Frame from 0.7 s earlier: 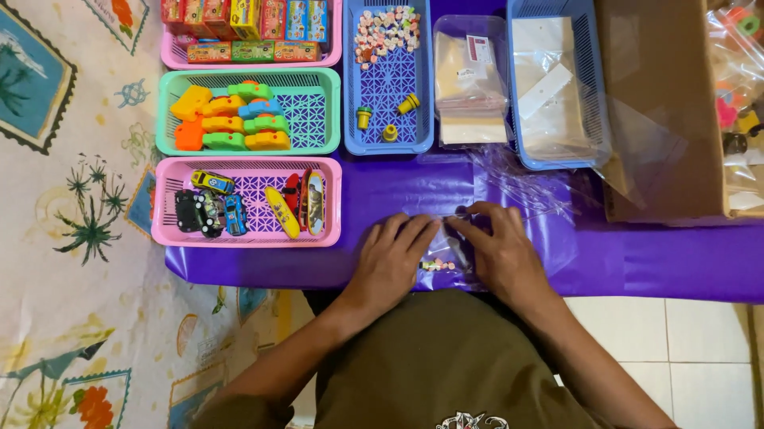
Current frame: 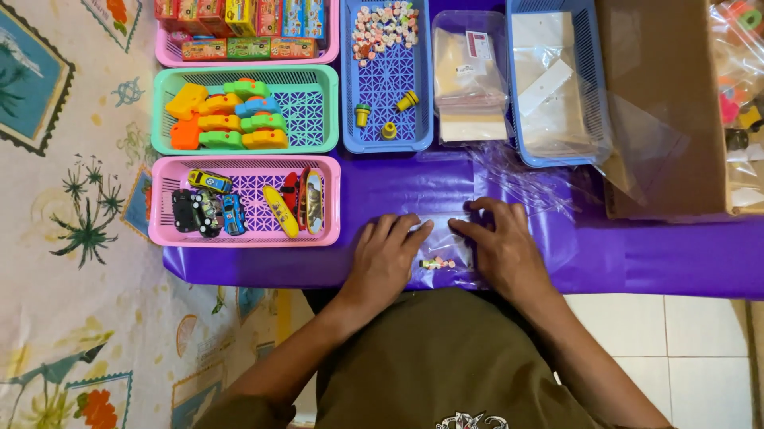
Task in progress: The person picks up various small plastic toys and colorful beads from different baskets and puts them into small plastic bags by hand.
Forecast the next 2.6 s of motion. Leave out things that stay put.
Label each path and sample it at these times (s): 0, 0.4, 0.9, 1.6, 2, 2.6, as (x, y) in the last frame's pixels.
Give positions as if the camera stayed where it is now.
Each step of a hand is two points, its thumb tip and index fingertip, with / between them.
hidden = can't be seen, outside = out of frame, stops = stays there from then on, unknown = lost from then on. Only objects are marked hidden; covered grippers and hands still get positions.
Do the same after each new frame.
small clear plastic bag with beads and a toy: (445, 251) (444, 251) (445, 230) (450, 226) (456, 222) (449, 236)
left hand: (412, 244)/(429, 227) (431, 232)/(433, 209) (443, 229)/(442, 220) (450, 249)/(442, 220) (445, 242)/(437, 213) (440, 214)/(442, 208)
right hand: (483, 230)/(455, 227) (457, 227)/(457, 209) (461, 230)/(460, 199) (456, 235)/(456, 221) (456, 240)/(453, 224) (452, 248)/(453, 228)

